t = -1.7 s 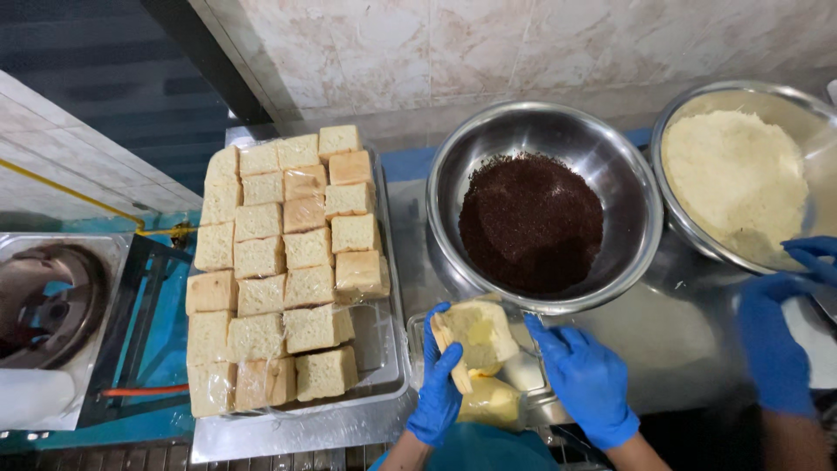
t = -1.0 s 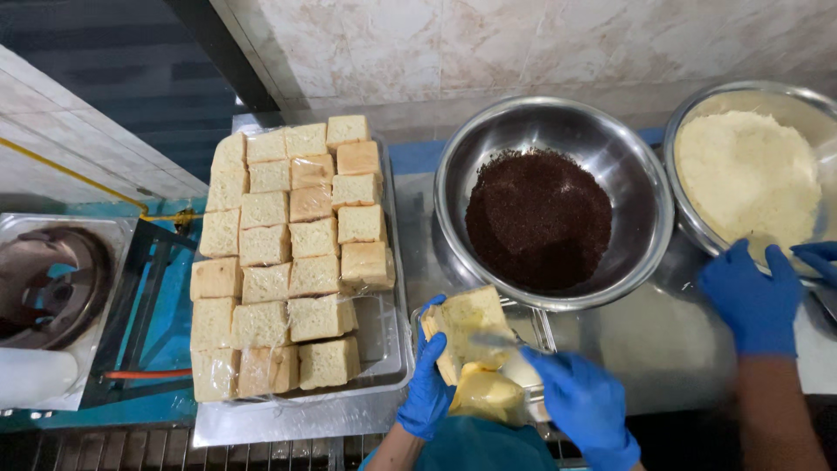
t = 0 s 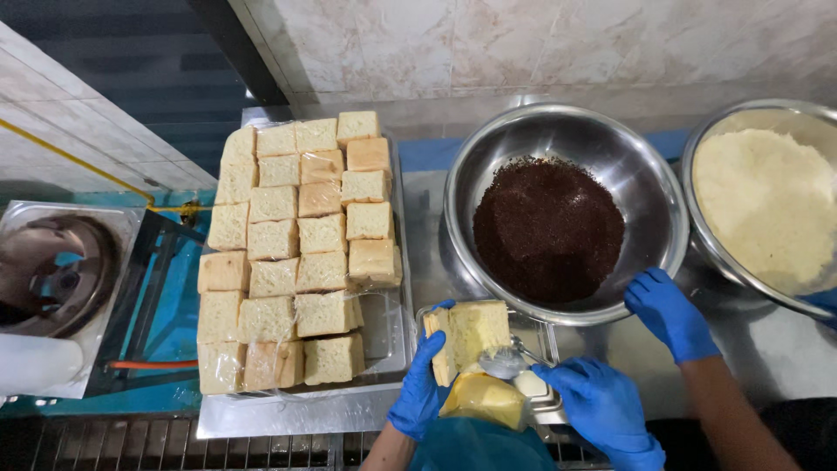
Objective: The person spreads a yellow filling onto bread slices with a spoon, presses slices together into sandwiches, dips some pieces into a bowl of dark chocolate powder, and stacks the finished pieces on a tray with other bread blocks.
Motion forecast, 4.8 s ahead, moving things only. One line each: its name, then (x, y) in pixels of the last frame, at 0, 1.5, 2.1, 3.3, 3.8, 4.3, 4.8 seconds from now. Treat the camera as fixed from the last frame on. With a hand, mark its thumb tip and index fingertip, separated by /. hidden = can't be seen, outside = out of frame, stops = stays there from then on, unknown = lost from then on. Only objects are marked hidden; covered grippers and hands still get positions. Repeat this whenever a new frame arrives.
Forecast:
metal spreading spoon: (526, 368) (472, 378) (529, 357) (475, 366) (484, 340) (482, 349) (479, 374)
split bread block: (467, 338) (441, 315) (412, 325) (449, 327) (466, 339) (460, 332) (441, 319)
left hand: (439, 334)/(450, 305) (389, 338)/(414, 299) (361, 344)/(384, 305) (389, 344)/(417, 298) (402, 350)/(433, 310) (403, 348)/(430, 304) (383, 342)/(410, 297)
right hand: (626, 300)/(620, 295) (639, 296)/(636, 277) (639, 299)/(631, 283) (646, 305)/(631, 285) (642, 299)/(631, 280) (638, 296)/(636, 278) (646, 301)/(634, 281)

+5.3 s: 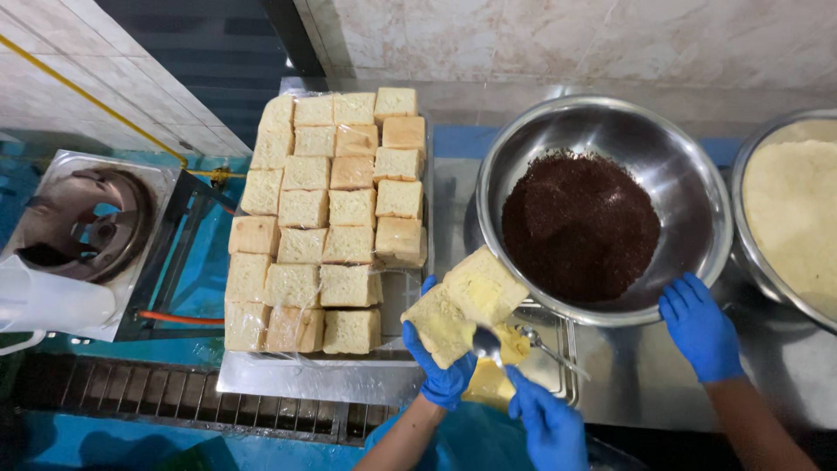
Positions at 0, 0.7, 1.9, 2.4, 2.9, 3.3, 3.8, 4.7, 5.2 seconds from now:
metal spreading spoon: (498, 360) (502, 377) (569, 414) (586, 416) (572, 395) (562, 381) (530, 371) (499, 302) (510, 313)
split bread block: (464, 305) (489, 322) (662, 322) (769, 370) (641, 247) stops
split bread block: (351, 330) (351, 330) (351, 330) (351, 330) (351, 330) (351, 330) (355, 334) (450, 334) (450, 334)
left hand: (405, 322)/(434, 280) (423, 327)/(454, 289) (522, 283)/(566, 276) (596, 296)/(641, 307) (590, 321)/(599, 304) (372, 345)/(350, 314) (357, 337)/(361, 310) (430, 334)/(430, 305) (423, 334)/(436, 309)
right hand: (674, 314)/(660, 291) (679, 306)/(667, 284) (621, 348)/(604, 320) (599, 363)/(610, 317) (658, 332)/(659, 304) (644, 309)/(645, 285) (662, 291)/(640, 264) (674, 250)/(646, 224) (680, 253)/(654, 226)

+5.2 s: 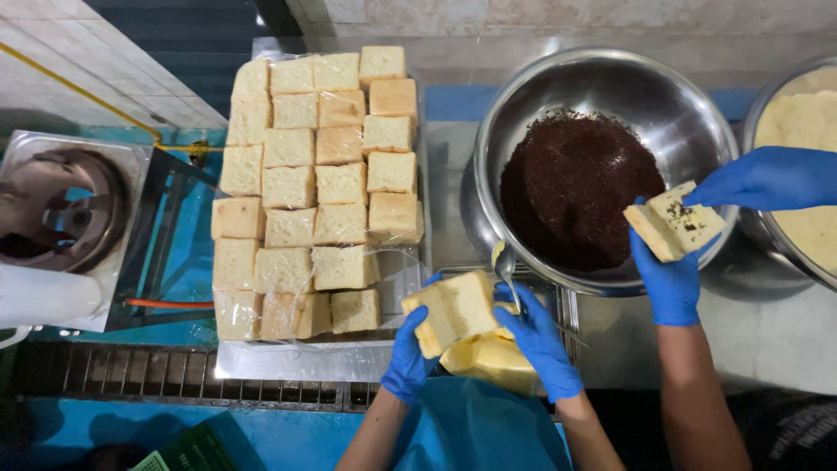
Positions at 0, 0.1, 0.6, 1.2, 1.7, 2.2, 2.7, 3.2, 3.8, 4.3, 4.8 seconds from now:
metal spreading spoon: (511, 284) (527, 299) (536, 313) (533, 331) (519, 332) (546, 341) (518, 320) (537, 326) (529, 335) (534, 321) (541, 335)
split bread block: (452, 311) (440, 313) (424, 314) (441, 311) (475, 321) (480, 321) (478, 318) (469, 316) (476, 325) stops
left hand: (424, 310)/(436, 284) (412, 313)/(423, 286) (395, 315)/(403, 289) (409, 311)/(425, 296) (439, 315)/(460, 283) (446, 310)/(470, 279) (449, 319)/(452, 280) (421, 303)/(452, 285) (430, 310)/(457, 289) (443, 319)/(458, 287) (420, 305)/(474, 289)
right hand: (689, 216)/(663, 189) (693, 217)/(661, 191) (687, 214)/(661, 188) (540, 348)/(531, 334) (545, 346)/(528, 332) (577, 351)/(562, 340) (547, 347)/(531, 333) (569, 346)/(551, 330) (562, 349)/(547, 338) (554, 343)/(545, 323) (568, 348)/(554, 332)

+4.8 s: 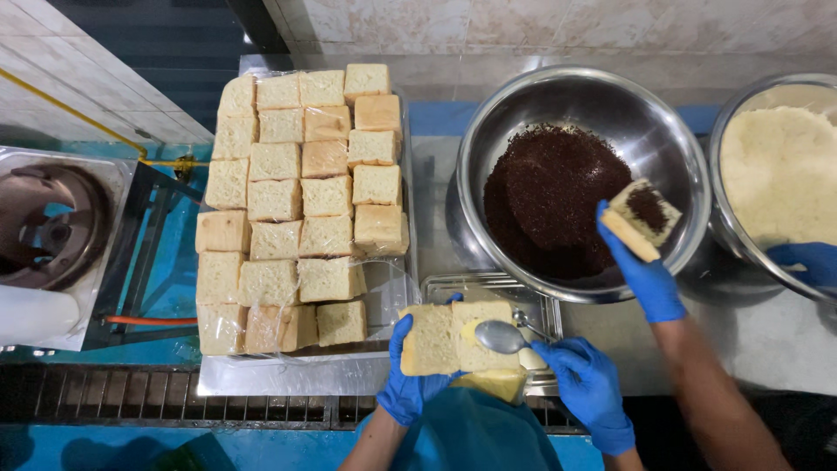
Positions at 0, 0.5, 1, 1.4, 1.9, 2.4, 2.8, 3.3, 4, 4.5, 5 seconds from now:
metal spreading spoon: (524, 344) (545, 355) (531, 349) (533, 346) (538, 339) (528, 343) (539, 334) (529, 348) (506, 351) (490, 332) (479, 354)
split bread block: (459, 338) (466, 342) (467, 347) (470, 348) (473, 349) (467, 339) (420, 320) (431, 315) (458, 302) (466, 312) (449, 295)
left hand: (405, 316)/(458, 299) (411, 322)/(466, 301) (418, 334)/(462, 310) (424, 333)/(468, 310) (430, 333)/(467, 313) (436, 336)/(454, 317) (376, 321)/(411, 291) (376, 313)/(418, 284) (397, 313)/(431, 271) (408, 321)/(443, 275) (390, 315)/(419, 268)
right hand: (551, 356)/(537, 340) (578, 368)/(560, 355) (569, 364)/(549, 350) (572, 354)/(554, 346) (582, 350)/(557, 338) (549, 360)/(544, 344) (558, 355)/(548, 337) (547, 364)/(540, 350) (521, 379)/(519, 364) (516, 358)/(505, 334) (505, 386)/(500, 370)

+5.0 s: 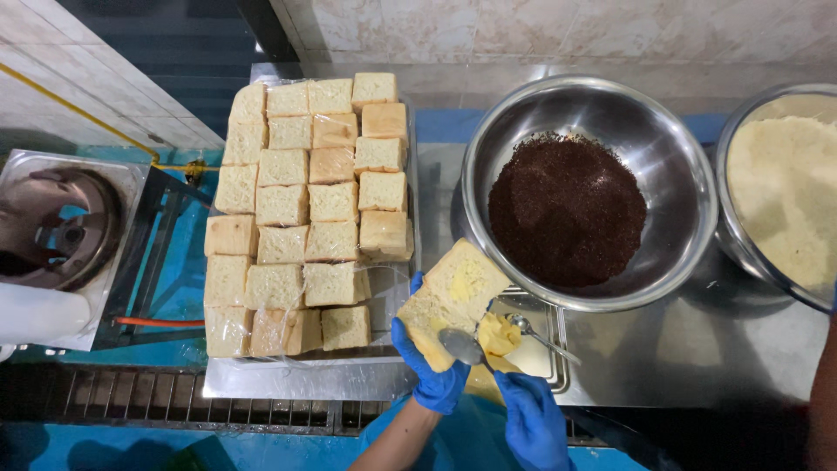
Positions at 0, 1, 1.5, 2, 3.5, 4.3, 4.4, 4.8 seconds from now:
metal spreading spoon: (481, 361) (494, 352) (488, 345) (488, 360) (523, 380) (577, 395) (581, 400) (592, 408)
split bread block: (452, 302) (480, 331) (471, 321) (475, 322) (493, 337) (671, 328) (742, 334) (780, 341)
left hand: (393, 321)/(423, 274) (416, 327)/(451, 284) (418, 328)/(448, 282) (408, 325)/(444, 280) (428, 327)/(464, 289) (484, 279)/(539, 267) (510, 277)/(565, 268) (570, 279)/(613, 281)
right hand: (507, 394)/(503, 378) (524, 372)/(512, 350) (511, 385)/(501, 358) (516, 392)/(509, 376) (552, 403)/(533, 377) (613, 398)/(607, 378) (617, 357)/(613, 334) (596, 342)/(609, 290)

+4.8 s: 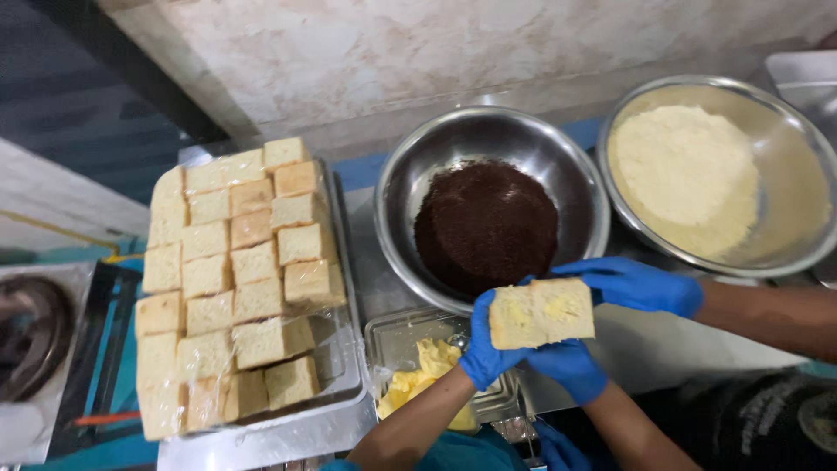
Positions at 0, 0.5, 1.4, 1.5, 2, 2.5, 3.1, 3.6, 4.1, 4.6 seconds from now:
metal spreading spoon: (527, 411) (510, 402) (486, 388) (478, 384) (446, 350) (439, 324) (443, 326) (467, 354) (469, 358) (465, 366)
split bread block: (540, 313) (353, 269) stops
split bread block: (292, 382) (292, 382) (292, 382) (295, 381) (363, 378) (395, 368) (389, 366) (360, 375) stops
left hand: (490, 290)/(530, 284) (566, 290)/(568, 273) (304, 373)/(305, 340) (310, 379)/(310, 343) (379, 383)/(353, 349) (398, 371)/(389, 334) (382, 372)/(391, 343) (351, 380)/(359, 361) (348, 382)/(362, 366) (352, 380)/(369, 360)
right hand: (519, 346)/(523, 294) (537, 288)/(541, 260) (529, 287)/(524, 261) (529, 301)/(521, 274) (559, 242)/(526, 230) (567, 243)/(547, 227) (561, 232)/(535, 215) (538, 255)/(508, 240) (531, 254)/(503, 241) (561, 226)/(532, 211)

